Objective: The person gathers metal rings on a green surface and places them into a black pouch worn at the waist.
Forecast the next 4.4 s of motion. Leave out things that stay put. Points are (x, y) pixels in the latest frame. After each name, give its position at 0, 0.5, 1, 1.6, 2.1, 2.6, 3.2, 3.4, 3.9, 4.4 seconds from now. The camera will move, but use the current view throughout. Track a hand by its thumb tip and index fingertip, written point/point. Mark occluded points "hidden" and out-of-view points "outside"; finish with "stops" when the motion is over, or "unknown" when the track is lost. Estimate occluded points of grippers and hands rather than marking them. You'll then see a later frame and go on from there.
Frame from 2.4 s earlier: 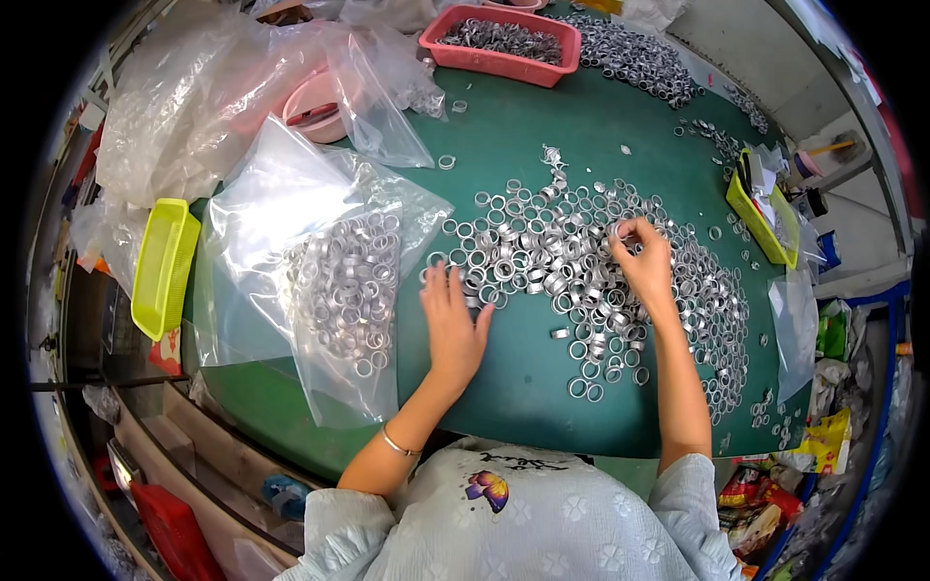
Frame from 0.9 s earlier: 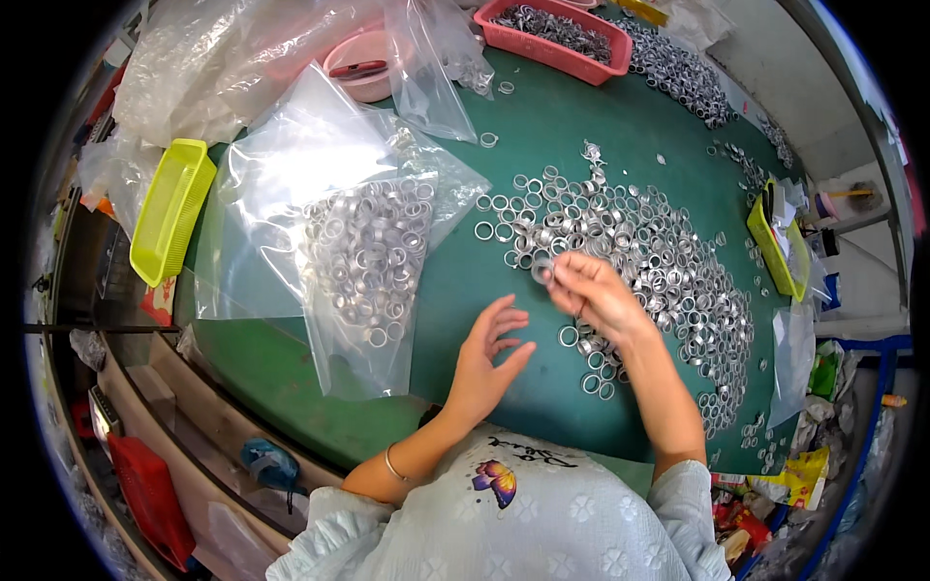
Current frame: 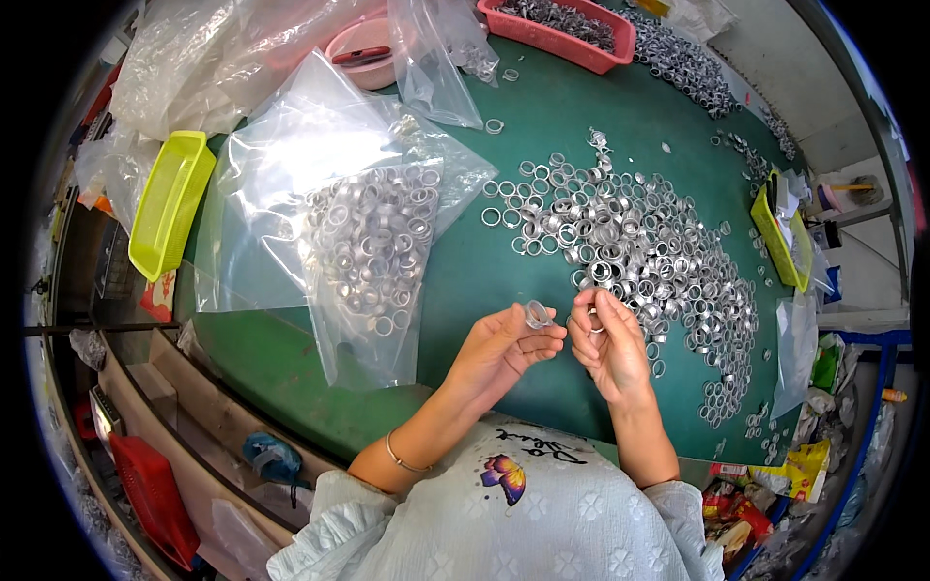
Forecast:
handful of silver metal rings: hidden (513, 328) (499, 338) hidden hidden hidden hidden hidden hidden (527, 391)
silver metal ring: hidden hidden hidden (538, 319) (534, 324) (522, 331) (523, 328) (534, 334) (526, 310) hidden
silver metal ring: hidden hidden hidden hidden hidden hidden (578, 337) (576, 342) (610, 339) (607, 351)
left hand: (510, 304)/(547, 314) (507, 318)/(522, 311) (505, 303)/(515, 293) (529, 344)/(530, 318) (532, 336)/(538, 317) (521, 345)/(532, 317) (524, 343)/(527, 312) (531, 351)/(538, 315) (529, 326)/(527, 298) (546, 362)/(556, 382)
right hand: (606, 293)/(578, 301) (540, 268)/(546, 240) (554, 309)/(553, 300) (564, 292)/(555, 261) (570, 315)/(574, 291) (555, 315)/(561, 300) (576, 332)/(569, 323) (576, 338)/(569, 325) (607, 337)/(599, 325) (586, 364)/(600, 339)

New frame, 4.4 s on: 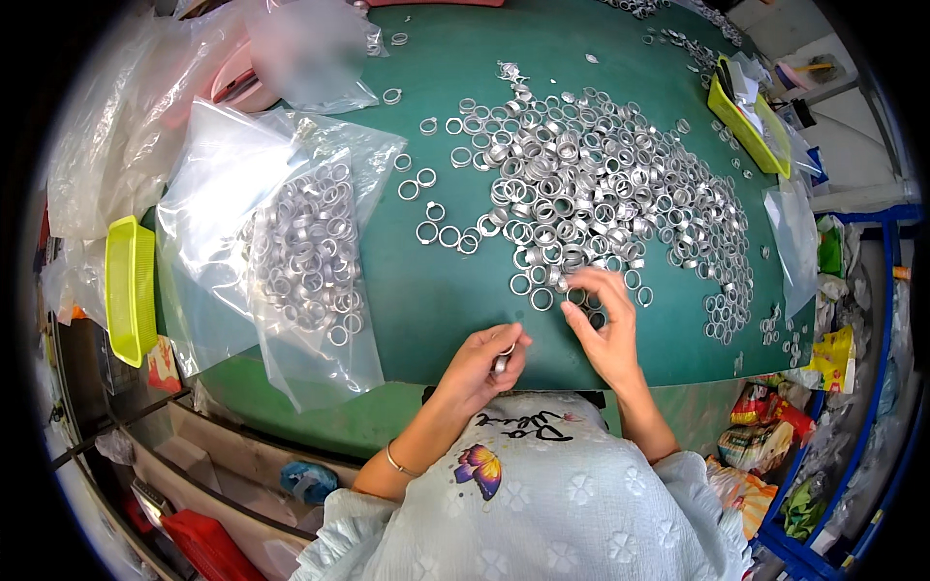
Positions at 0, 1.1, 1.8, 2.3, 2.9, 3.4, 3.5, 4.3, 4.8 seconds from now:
handful of silver metal rings: (501, 359) (498, 351) (506, 333) (494, 339) (513, 354) (486, 331) (495, 343) (497, 323) (473, 324)
left hand: (513, 324)/(530, 341) (522, 333)/(533, 317) (496, 293)/(529, 303) (482, 302)/(508, 318) (524, 324)/(537, 309) (491, 301)/(499, 278) (501, 315)/(513, 292) (492, 290)/(513, 280) (503, 310)/(511, 294)
right hand: (558, 314)/(565, 284) (519, 263)/(529, 257) (532, 227)/(549, 181) (572, 309)/(577, 288) (542, 274)/(537, 245) (526, 226)/(533, 219) (518, 221)/(524, 215) (523, 314)/(522, 302) (508, 227)/(506, 191)

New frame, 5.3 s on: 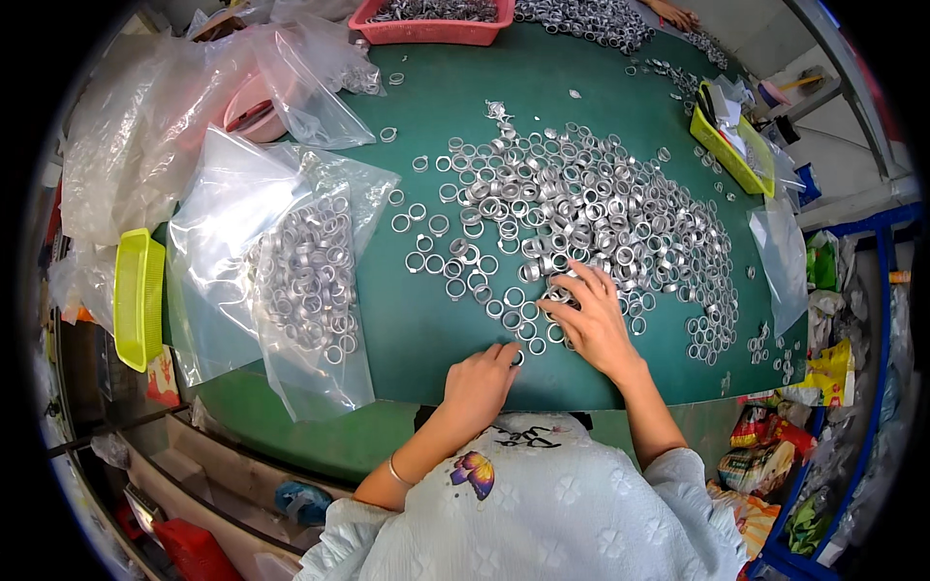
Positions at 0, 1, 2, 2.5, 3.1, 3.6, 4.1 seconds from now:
handful of silver metal rings: (471, 356) (503, 377) (502, 389) (480, 370) (505, 399) (482, 369) (468, 366)
silver metal ring: hidden (530, 347) (515, 370) hidden hidden hidden hidden
left hand: (515, 370)/(516, 347) (509, 337)/(536, 352) (501, 352)/(533, 370) (473, 334)/(498, 351) (522, 365)/(537, 369) (482, 330)/(497, 321) (461, 329)/(483, 329)
right hand: (559, 318)/(546, 306) (534, 351)/(529, 331) (553, 289)/(560, 263) (521, 311)/(516, 278) (511, 325)/(501, 278) (511, 231)/(520, 192) (552, 349)/(536, 322)

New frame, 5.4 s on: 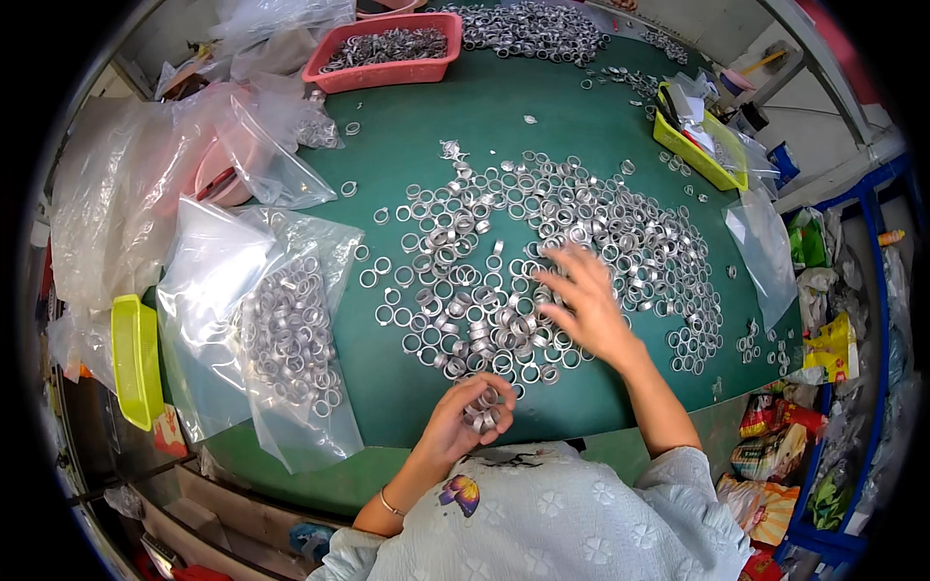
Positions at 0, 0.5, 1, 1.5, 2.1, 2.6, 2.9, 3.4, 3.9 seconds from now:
handful of silver metal rings: (482, 411) (489, 412) (488, 415) (499, 424) (482, 423) (515, 426) (522, 426) (526, 426) (546, 398)
small metal scrap: hidden hidden hidden hidden (635, 260) (709, 284) (739, 295) stops
silver metal ring: hidden hidden hidden hidden hidden hidden hidden (636, 316) (577, 385)
left hand: (479, 377)/(503, 391) (494, 383)/(508, 399) (489, 383)/(507, 400) (503, 393)/(518, 406) (481, 394)/(496, 406) (525, 393)/(539, 410) (532, 392)/(546, 409) (538, 393)/(553, 406) (572, 398)/(579, 375)
right hand: (542, 312)/(542, 279) (625, 301)/(625, 287) (604, 305)/(602, 285) (565, 271)/(565, 260) (641, 265)/(642, 258) (737, 290)/(743, 288) (625, 290)/(634, 280) (642, 324)/(641, 313) (588, 397)/(591, 375)

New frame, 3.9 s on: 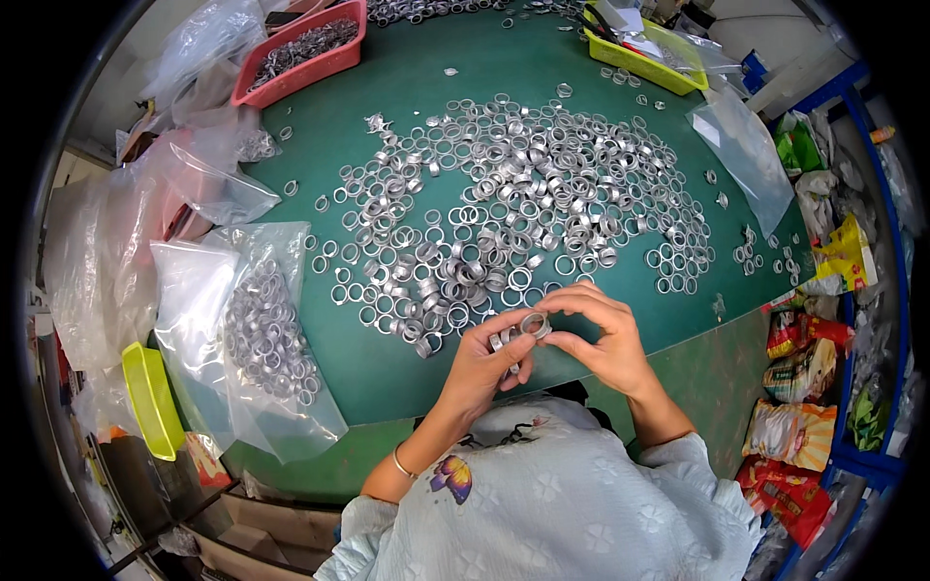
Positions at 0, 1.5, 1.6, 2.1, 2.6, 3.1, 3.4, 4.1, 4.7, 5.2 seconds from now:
handful of silver metal rings: (504, 346) (497, 362) (497, 365) (483, 388) (496, 409) (492, 399) (506, 381) (478, 361) (476, 364) (490, 372)
silver metal ring: hidden hidden hidden hidden (547, 266) (547, 311) (528, 345) hidden hidden hidden
left hand: (531, 340)/(539, 314) (487, 321)/(512, 337) (485, 322)/(509, 346) (474, 348)/(502, 370) (509, 374)/(521, 393) (505, 364)/(522, 364) (512, 354)/(526, 330) (467, 330)/(483, 307) (488, 336)/(498, 319) (483, 325)/(511, 330)
right hand: (547, 337)/(543, 311) (507, 288)/(528, 237) (499, 288)/(513, 240) (532, 294)/(527, 278) (551, 264)/(549, 259) (543, 308)/(538, 299) (532, 337)/(527, 328) (545, 292)/(543, 281) (515, 289)/(511, 263) (512, 230)/(506, 222)

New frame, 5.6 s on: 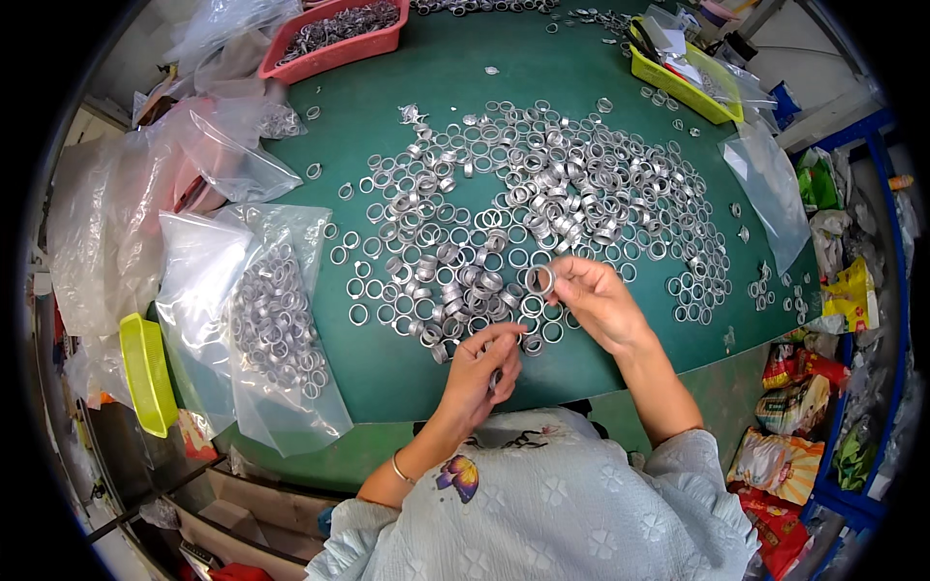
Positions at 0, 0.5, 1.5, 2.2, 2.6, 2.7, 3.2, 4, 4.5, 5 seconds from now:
handful of silver metal rings: (496, 378) (495, 345) (571, 397) hidden hidden hidden hidden hidden hidden hidden
silver metal ring: (539, 279) (523, 325) hidden hidden hidden hidden hidden hidden hidden hidden
left hand: (505, 332)/(526, 330) (534, 344)/(526, 303) (596, 374)/(602, 394) (625, 393)/(626, 405) (628, 388)/(631, 401) (628, 388)/(631, 401) (637, 385)/(639, 396) (649, 380)/(649, 392) (649, 377)/(649, 390) (650, 372)/(654, 382)
right hand: (553, 288)/(543, 283) (543, 333)/(542, 322) (542, 318)/(534, 293) (506, 251)/(498, 212) (539, 167)/(534, 137) (523, 142)/(525, 111) (506, 218)/(500, 194) (471, 181)/(471, 172) (454, 194)/(444, 182) (422, 174)/(403, 162)

